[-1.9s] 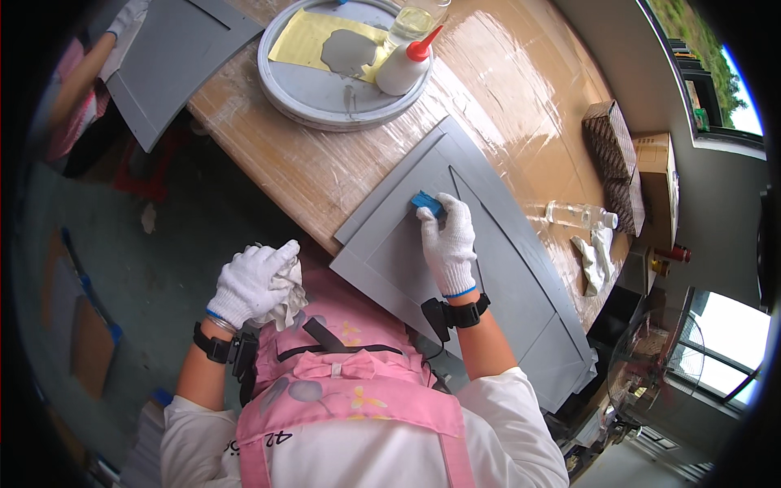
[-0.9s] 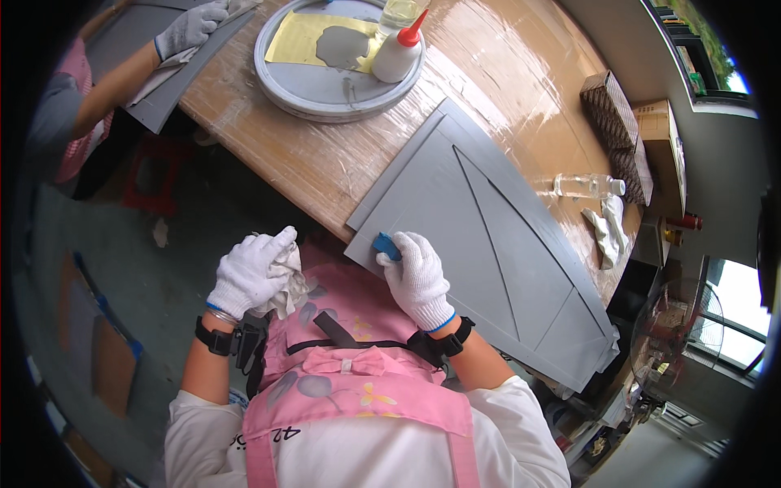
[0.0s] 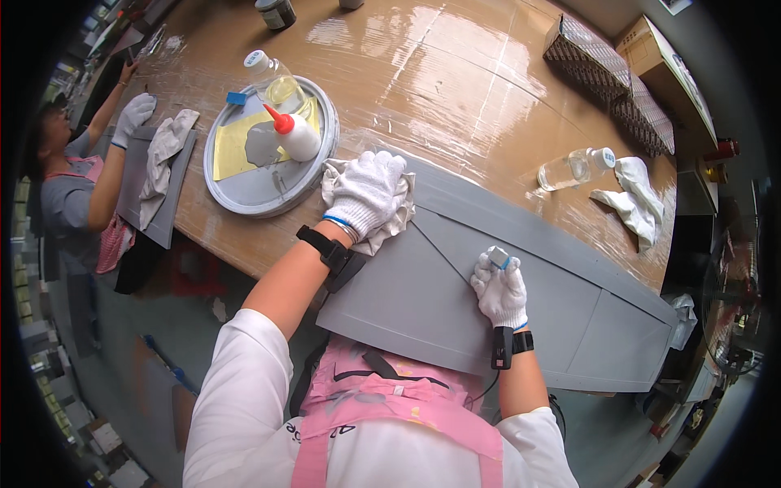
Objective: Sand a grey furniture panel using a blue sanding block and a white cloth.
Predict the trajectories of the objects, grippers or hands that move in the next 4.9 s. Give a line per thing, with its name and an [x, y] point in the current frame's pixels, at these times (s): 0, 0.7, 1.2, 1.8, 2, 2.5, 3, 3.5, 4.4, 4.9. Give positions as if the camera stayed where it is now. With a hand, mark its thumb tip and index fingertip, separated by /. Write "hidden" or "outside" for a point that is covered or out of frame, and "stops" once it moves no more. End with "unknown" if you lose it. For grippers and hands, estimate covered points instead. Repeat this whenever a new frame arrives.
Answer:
blue sanding block: [499, 257] [499, 260] [501, 258] [498, 257] [497, 257] [497, 260] [499, 256] [505, 255] [459, 214] [444, 207]
crumpled white cloth: [376, 210] [353, 265] [359, 253] [344, 238] [350, 232] [358, 231] [339, 234] [343, 269] [340, 338] [343, 332]
left hand: [397, 196]/[396, 175] [376, 258]/[384, 237] [377, 247]/[387, 225] [370, 227]/[392, 196] [378, 218]/[400, 201] [385, 219]/[405, 205] [365, 225]/[382, 207] [362, 267]/[369, 243] [337, 321]/[331, 300] [337, 317]/[330, 296]
right hand: [518, 262]/[493, 250] [518, 263]/[493, 251] [519, 264]/[496, 250] [518, 261]/[495, 249] [519, 262]/[493, 248] [518, 262]/[493, 249] [520, 260]/[495, 248] [519, 258]/[509, 253] [461, 222]/[465, 197] [450, 200]/[457, 185]

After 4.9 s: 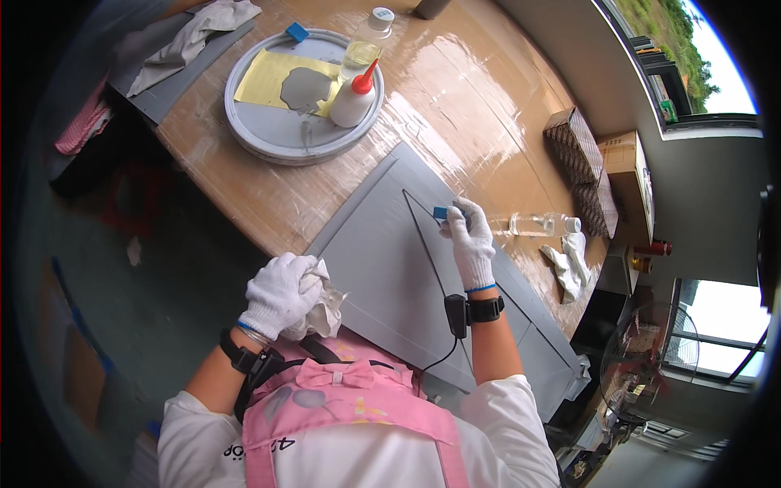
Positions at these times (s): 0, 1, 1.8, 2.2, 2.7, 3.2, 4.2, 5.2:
blue sanding block: [442, 215] [434, 213] [414, 193] [412, 191] [445, 224] [440, 224] [480, 270] [525, 319]
crumpled white cloth: [316, 304] hidden [320, 303] [320, 304] [316, 304] [309, 304] [302, 302] [287, 296]
right hand: [453, 211]/[457, 202] [432, 218]/[441, 204] [412, 201]/[420, 187] [409, 197]/[417, 187] [443, 231]/[451, 219] [436, 235]/[446, 220] [475, 275]/[485, 271] [519, 321]/[527, 320]

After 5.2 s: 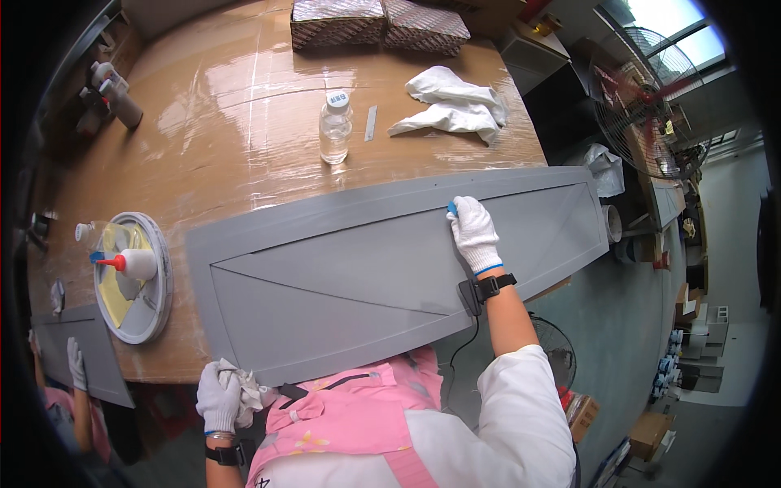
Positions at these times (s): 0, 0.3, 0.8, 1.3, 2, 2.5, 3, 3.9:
blue sanding block: [453, 209] [443, 209] [402, 215] [323, 238] [410, 238] [387, 326] [300, 347] [253, 355]
crumpled white cloth: [249, 392] [249, 391] [247, 391] [252, 391] [252, 388] [243, 411] [253, 417] [254, 406]
left hand: [233, 378]/[221, 367] [231, 378]/[219, 368] [232, 378]/[220, 367] [237, 378]/[223, 367] [237, 377]/[224, 364] [232, 402]/[217, 385] [247, 407]/[229, 383] [256, 399]/[238, 376]
right hand: [449, 215]/[453, 208] [447, 215]/[450, 205] [407, 221]/[409, 211] [326, 244]/[325, 235] [409, 242]/[411, 229] [392, 317]/[384, 306] [304, 350]/[294, 323] [263, 355]/[241, 342]

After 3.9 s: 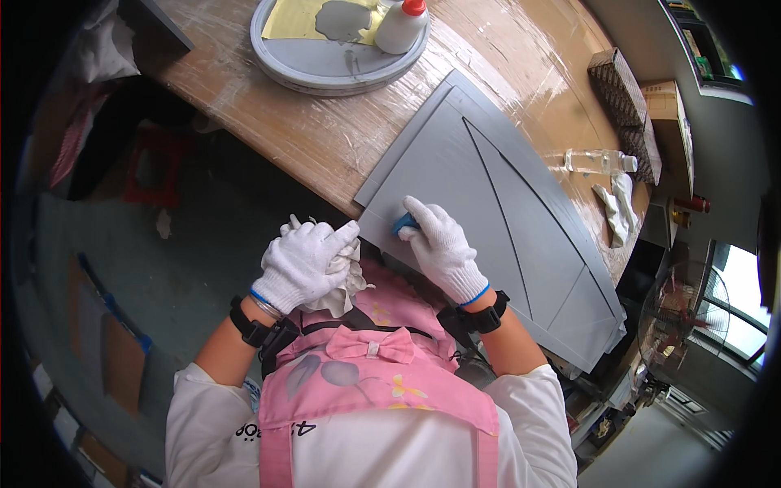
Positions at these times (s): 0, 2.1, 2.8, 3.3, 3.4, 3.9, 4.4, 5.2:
blue sanding block: [405, 224] [497, 291] [525, 312] [534, 319] [530, 317] [554, 325] [560, 337] [564, 335]
crumpled white cloth: [334, 271] [323, 274] [357, 289] [366, 291] [362, 290] [333, 229] [445, 301] [498, 321]
left hand: [342, 265]/[352, 226] [325, 258]/[340, 219] [351, 270]/[373, 231] [359, 270]/[384, 233] [355, 270]/[378, 232] [346, 218]/[344, 198] [464, 307]/[475, 293] [509, 341]/[515, 334]
right hand: [413, 234]/[411, 203] [499, 297]/[506, 274] [526, 315]/[533, 299] [535, 322]/[542, 306] [530, 320]/[538, 303] [561, 329]/[560, 316] [567, 342]/[567, 326] [570, 339]/[570, 322]

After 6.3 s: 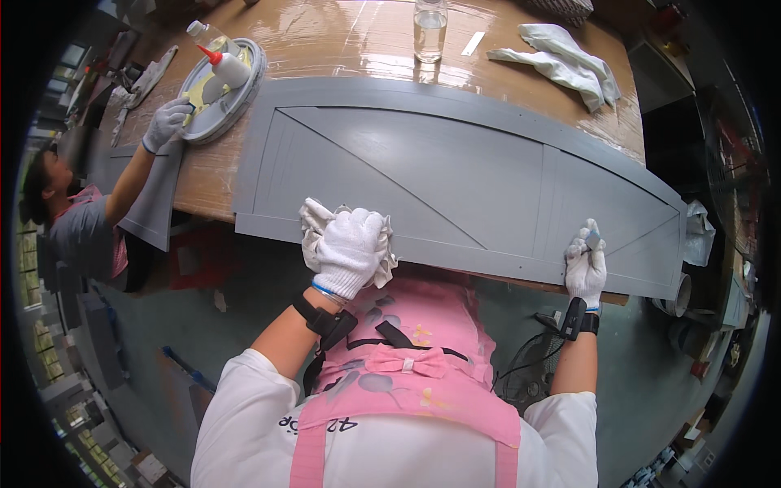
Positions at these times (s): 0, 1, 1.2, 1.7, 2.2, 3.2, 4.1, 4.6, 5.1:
blue sanding block: [593, 239] [537, 258] [534, 258] [516, 254] [499, 251] [535, 259] [542, 258] [551, 263] [603, 271]
left hand: [370, 236]/[368, 223] [348, 237]/[347, 211] [347, 236]/[349, 210] [351, 237]/[350, 212] [350, 237]/[351, 211] [339, 236]/[344, 211] stops
right hand: [602, 242]/[592, 222] [543, 263]/[540, 238] [541, 262]/[538, 237] [525, 258]/[521, 234] [508, 257]/[504, 231] [545, 266]/[542, 238] [551, 265]/[550, 240] [558, 268]/[559, 243] [607, 273]/[611, 253]

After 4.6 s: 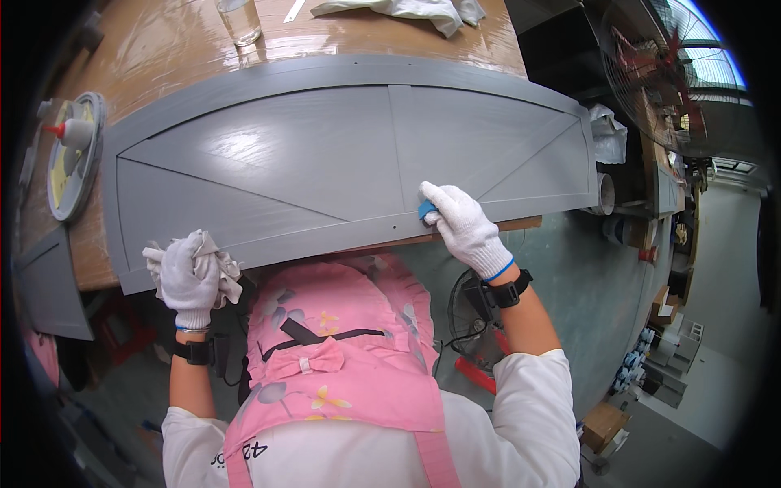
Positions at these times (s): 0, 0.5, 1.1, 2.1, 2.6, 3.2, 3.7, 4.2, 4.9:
blue sanding block: [427, 211] [498, 199] [527, 182] [525, 183] [511, 185] [530, 189] [496, 204] [476, 203] [514, 196]
crumpled white cloth: [203, 268] [202, 271] [346, 213] [381, 212] [396, 239] [362, 261] [364, 258] stops
left hand: [206, 259]/[198, 235] [206, 260]/[198, 237] [378, 238]/[385, 222] [423, 236]/[430, 220] [415, 239]/[420, 220] [361, 240]/[353, 224] [363, 238]/[357, 224] [372, 238]/[362, 222] [371, 239]/[360, 224]
right hand: [439, 214]/[430, 188] [504, 200]/[502, 178] [537, 186]/[530, 172] [537, 186]/[527, 171] [527, 181]/[508, 170] [546, 183]/[529, 171] [500, 209]/[498, 185] [481, 207]/[474, 183] [516, 199]/[510, 180]

